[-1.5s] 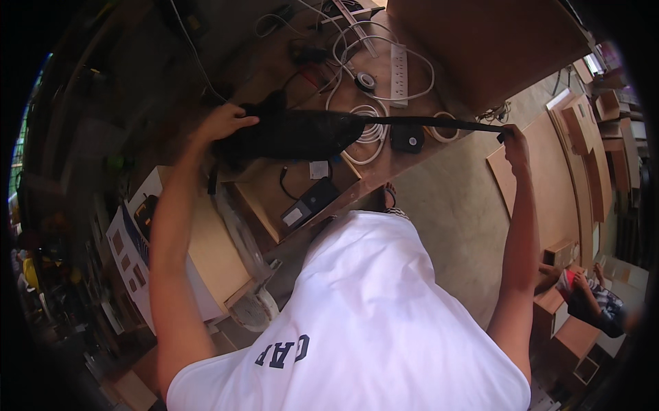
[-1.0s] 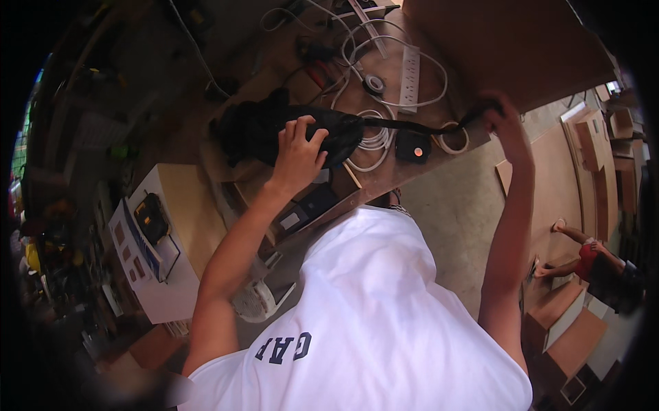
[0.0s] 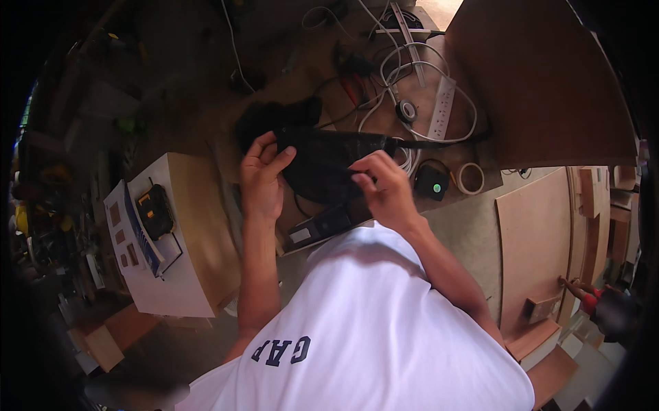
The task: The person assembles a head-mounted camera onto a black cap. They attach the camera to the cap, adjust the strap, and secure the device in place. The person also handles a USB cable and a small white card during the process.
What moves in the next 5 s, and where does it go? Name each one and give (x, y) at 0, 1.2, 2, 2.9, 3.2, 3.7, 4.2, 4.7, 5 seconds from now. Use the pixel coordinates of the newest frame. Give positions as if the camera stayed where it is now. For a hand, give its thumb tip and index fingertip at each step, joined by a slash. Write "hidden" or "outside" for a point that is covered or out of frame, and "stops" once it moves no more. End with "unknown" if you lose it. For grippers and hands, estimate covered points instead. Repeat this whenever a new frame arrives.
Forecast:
black waist bag with strap: (323, 164) (349, 195) (339, 212) (392, 207) (384, 219) (375, 226) (336, 146) (267, 176) (307, 162)
left hand: (292, 147)/(280, 132) (326, 261)/(307, 246) (285, 243)/(290, 212) (407, 123)/(446, 110) (434, 170)/(463, 179) (419, 175)/(444, 184) (261, 171)/(266, 135) (196, 249)/(183, 238) (257, 208)/(249, 210)
right hand: (359, 175)/(356, 168) (355, 169)/(355, 140) (392, 221)/(397, 183) (316, 255)/(314, 248) (284, 241)/(275, 246) (273, 252)/(264, 257) (423, 169)/(431, 179) (376, 158)/(393, 157) (372, 162)/(383, 162)

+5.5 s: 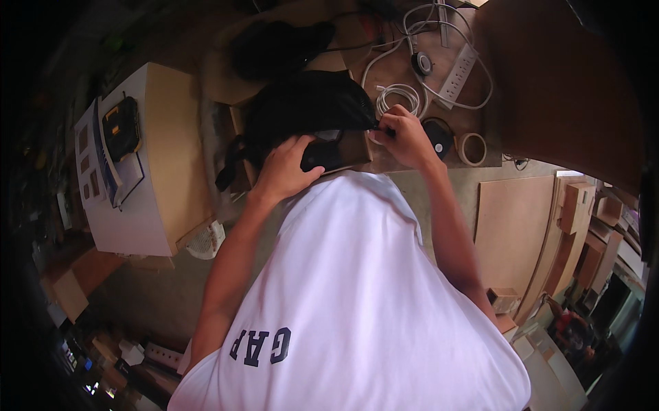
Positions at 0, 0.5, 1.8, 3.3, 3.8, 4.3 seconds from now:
black waist bag with strap: (309, 106) (303, 108) (302, 126) hidden hidden (303, 102)
left hand: (318, 167)/(314, 140) (377, 131)/(379, 123) (292, 104)/(279, 106) (375, 146)/(384, 133) (292, 106)/(298, 92) (235, 83)/(264, 84)
right hand: (375, 135)/(385, 132) (384, 142)/(385, 125) (330, 125)/(326, 111) (308, 143)/(327, 134) (299, 155)/(307, 141) (337, 178)/(341, 130)

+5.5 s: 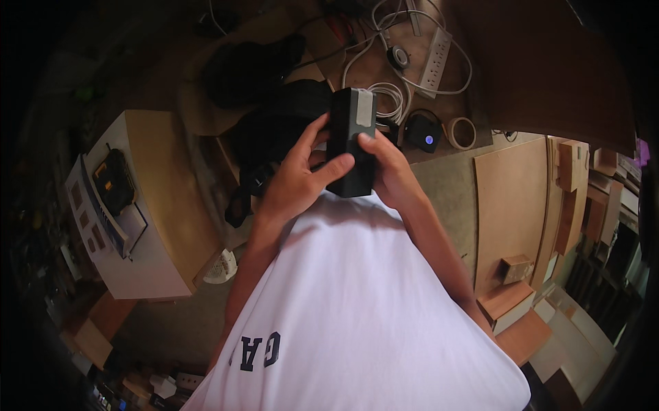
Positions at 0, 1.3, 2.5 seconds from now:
black waist bag with strap: (283, 123) (283, 123) (288, 175)
black rectangular device with white label: (352, 142) (309, 215) (298, 146)
left hand: (350, 156)/(332, 117) (276, 174)/(308, 184) (300, 207)/(299, 195)
right hand: (361, 131)/(347, 123) (341, 214)/(298, 172) (326, 151)/(302, 129)

